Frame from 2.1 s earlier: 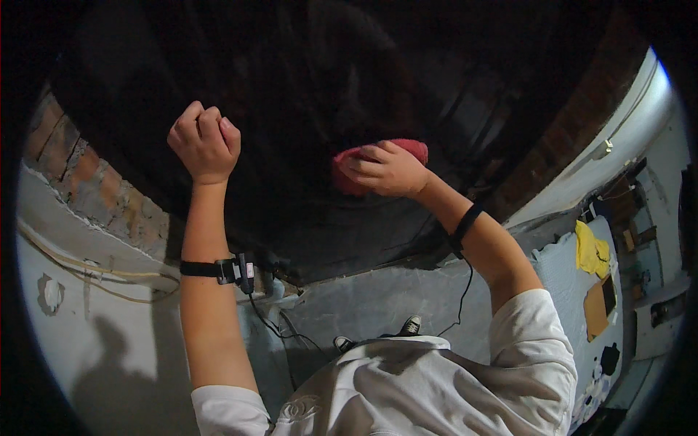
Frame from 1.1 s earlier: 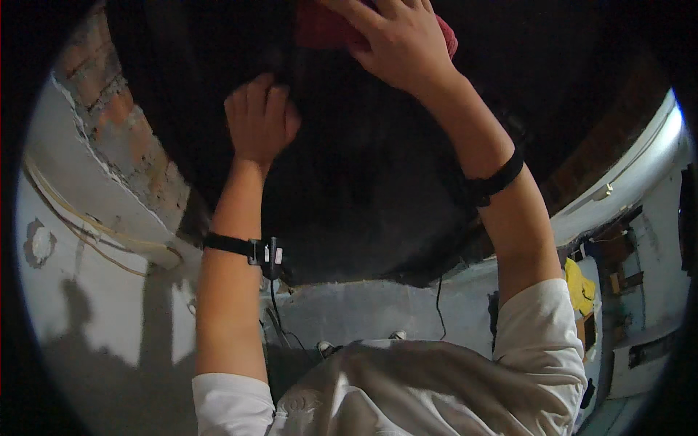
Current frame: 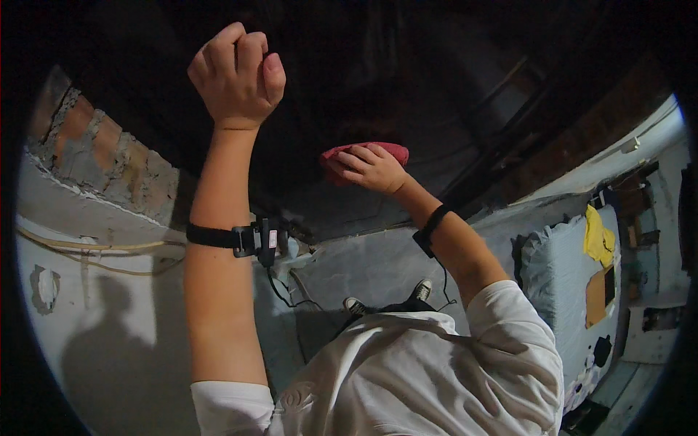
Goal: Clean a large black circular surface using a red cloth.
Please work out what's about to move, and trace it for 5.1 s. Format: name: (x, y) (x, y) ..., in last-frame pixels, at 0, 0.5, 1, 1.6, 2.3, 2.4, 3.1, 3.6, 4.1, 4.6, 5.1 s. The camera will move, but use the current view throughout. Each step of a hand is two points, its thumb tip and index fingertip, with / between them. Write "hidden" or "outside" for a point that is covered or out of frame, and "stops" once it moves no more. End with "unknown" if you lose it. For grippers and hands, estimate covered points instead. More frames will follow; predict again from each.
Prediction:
red cloth: (363, 159) (354, 154) (331, 107) (422, 144) (358, 92) (330, 90) (384, 146) (449, 120) (537, 33) (510, 38) (419, 152)
left hand: (270, 51)/(263, 44) (260, 47)/(253, 42) (257, 50)/(248, 44) (261, 44)/(248, 37) (269, 44)/(259, 37) (268, 45)/(257, 39) (219, 64)/(204, 58) (322, 88)/(314, 58) (357, 92)/(353, 59) (349, 91)/(346, 58) (352, 97)/(349, 61)
right hand: (351, 169)/(336, 164) (352, 174)/(349, 146) (319, 116)/(338, 94) (408, 142)/(429, 134) (345, 108)/(369, 80) (322, 106)/(346, 77) (384, 155)/(377, 146) (457, 125)/(446, 125) (537, 43)/(548, 22) (504, 50)/(512, 27) (411, 166)/(398, 155)

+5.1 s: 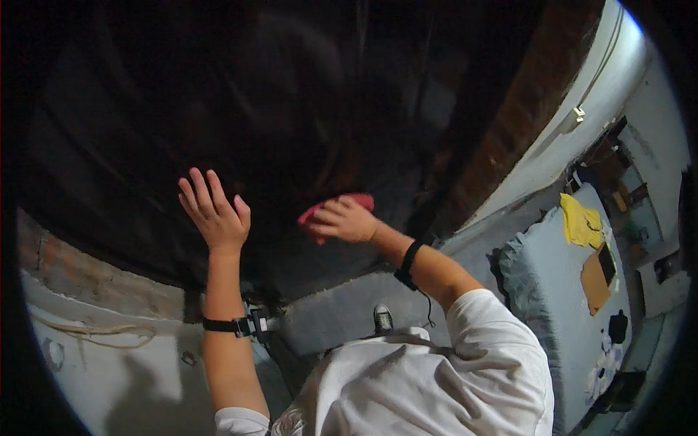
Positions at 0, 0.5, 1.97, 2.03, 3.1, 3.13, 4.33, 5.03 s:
red cloth: (332, 213) (372, 104) hidden hidden hidden hidden hidden hidden
left hand: (233, 191)/(211, 167) (222, 164)/(204, 137) unknown
right hand: (328, 227)/(309, 223) (381, 115)/(358, 98) unknown

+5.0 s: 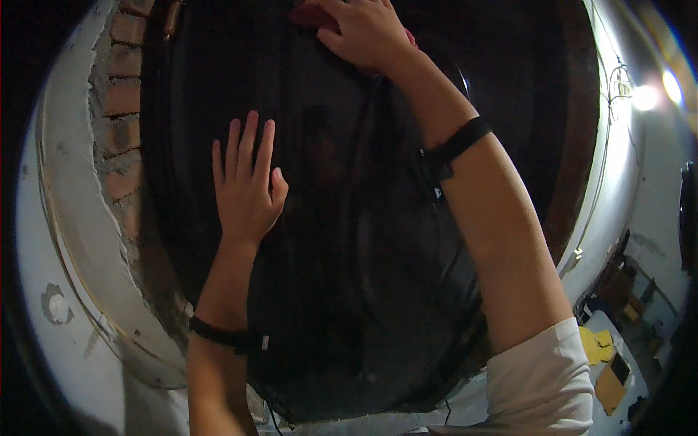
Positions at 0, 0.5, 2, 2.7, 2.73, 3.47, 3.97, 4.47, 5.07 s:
red cloth: (333, 22) (323, 145) (322, 219) (347, 345) (348, 346) (380, 3) (296, 33) (368, 6) (304, 40)
left hand: (270, 165)/(271, 117) (265, 166)/(259, 116) (274, 169)/(270, 124) (279, 209)/(283, 169) (279, 210)/(282, 170) (282, 218)/(283, 178) (284, 218)/(285, 178) (279, 219)/(282, 179) (278, 214)/(278, 179)
right hand: (326, 31)/(317, 0) (321, 170)/(288, 147) (306, 232)/(286, 212) (337, 360)/(322, 357) (337, 362)/(322, 358) outside (286, 24)/outside outside (294, 15)/outside

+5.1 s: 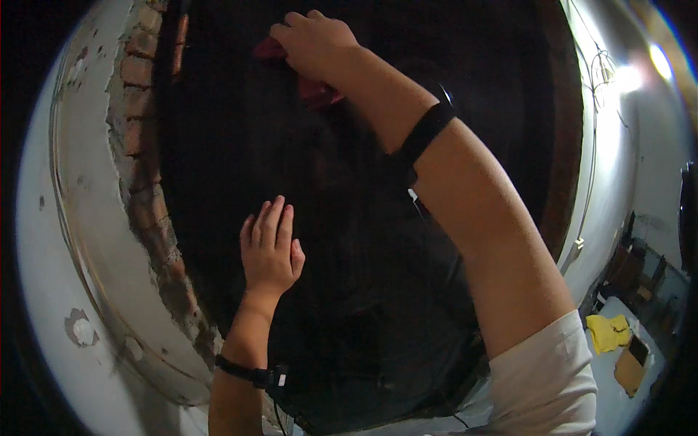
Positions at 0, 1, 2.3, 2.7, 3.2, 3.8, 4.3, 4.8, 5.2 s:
red cloth: (300, 74) (452, 53) (416, 29) (355, 45) (334, 87) (322, 85) (311, 83) (277, 59) (289, 103)
left hand: (292, 236)/(289, 205) (291, 79)/(288, 48) (268, 83)/(264, 51) (265, 82)/(263, 50) (136, 145)/(143, 104) unknown
right hand: (288, 52)/(278, 34) (455, 27)/(457, 20) outside (337, 11)/(339, 1) (307, 47)/(304, 30) (295, 44)/(297, 35) (292, 42)/(288, 26) (281, 56)/(277, 43) (297, 101)/(272, 83)

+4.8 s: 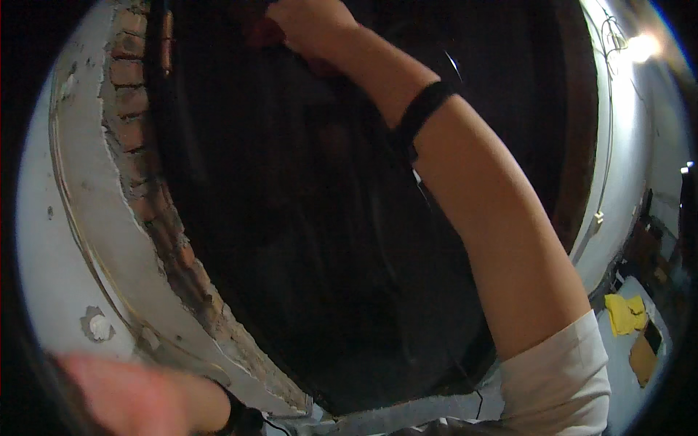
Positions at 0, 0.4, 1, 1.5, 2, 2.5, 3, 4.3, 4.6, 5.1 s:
red cloth: (279, 35) (296, 76) (256, 53) (312, 16) (305, 70) (314, 144) (327, 13) (330, 245) (340, 284) (356, 335)
right hand: (283, 31)/(278, 19) (304, 73)/(276, 58) (255, 49)/(234, 29) (302, 6)/outside (303, 72)/(299, 40) (317, 151)/(307, 117) (314, 7)/outside (337, 248)/(327, 222) (351, 290)/(340, 269) (365, 342)/(355, 325)

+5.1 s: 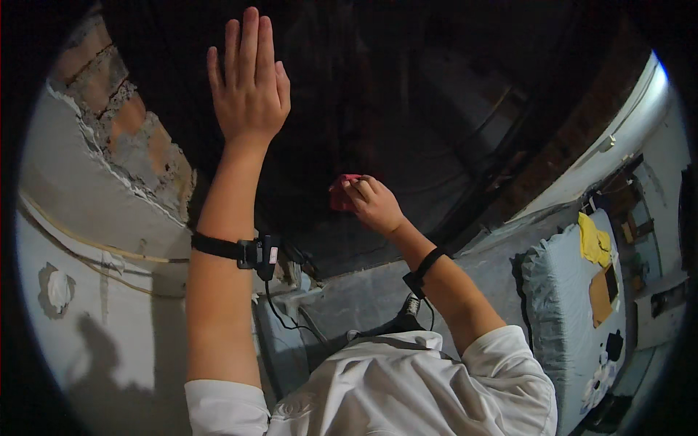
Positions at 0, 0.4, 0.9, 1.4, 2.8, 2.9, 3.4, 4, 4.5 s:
red cloth: (346, 193) (350, 173) (368, 15) (338, 138) (402, 207) (384, 207) (344, 198) (386, 207) (442, 190)
left hand: (280, 57)/(273, 12) (275, 60)/(265, 18) (276, 61)/(269, 18) (274, 57)/(267, 14) (267, 58)/(255, 14) (263, 61)/(252, 18) (270, 56)/(260, 14) (263, 64)/(248, 25) (302, 112)/(285, 76)
right hand: (356, 200)/(344, 180) (362, 174)/(346, 149) outside (351, 147)/(337, 120) (403, 216)/(400, 197) (390, 215)/(383, 196) (353, 208)/(344, 190) (389, 213)/(388, 197) (447, 197)/(446, 181)

